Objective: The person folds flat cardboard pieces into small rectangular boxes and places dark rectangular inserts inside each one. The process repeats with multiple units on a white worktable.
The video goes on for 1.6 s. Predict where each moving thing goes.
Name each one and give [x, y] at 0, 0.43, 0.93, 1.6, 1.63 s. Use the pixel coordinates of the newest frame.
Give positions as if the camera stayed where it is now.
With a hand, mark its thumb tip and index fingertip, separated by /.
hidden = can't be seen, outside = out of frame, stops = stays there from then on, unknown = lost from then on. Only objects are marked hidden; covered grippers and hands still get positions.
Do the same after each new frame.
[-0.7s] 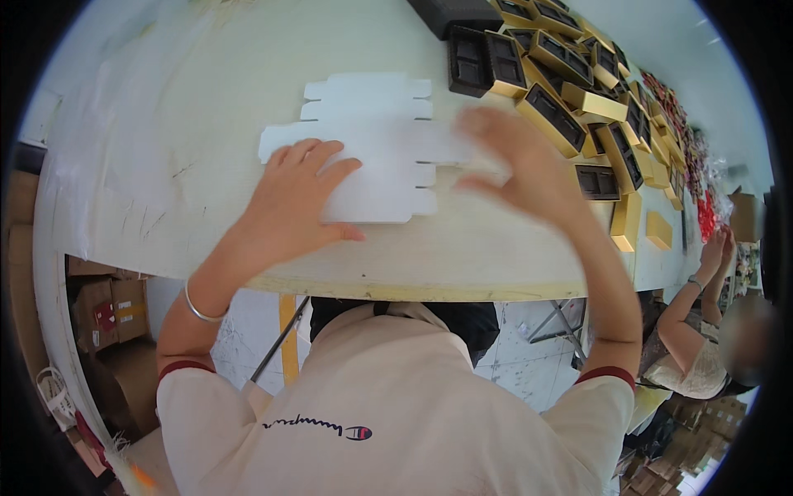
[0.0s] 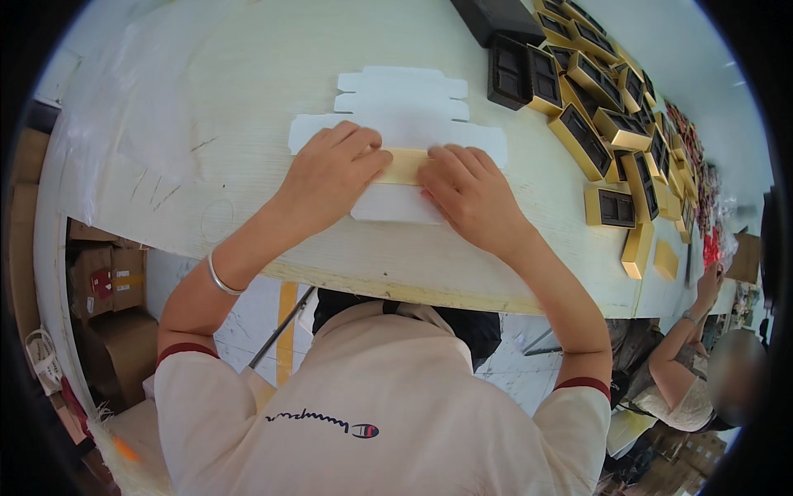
white and gold cardboard box blank: [400, 139] [401, 122] [416, 83] [407, 151] [410, 150]
left hand: [375, 167]/[383, 152] [382, 150]/[383, 150] [407, 167]/[401, 124] [402, 148]/[410, 118] [405, 138]/[412, 101]
right hand: [438, 184]/[429, 166] [435, 167]/[435, 161] [434, 143]/[441, 139] [453, 209]/[449, 196] [448, 201]/[448, 189]

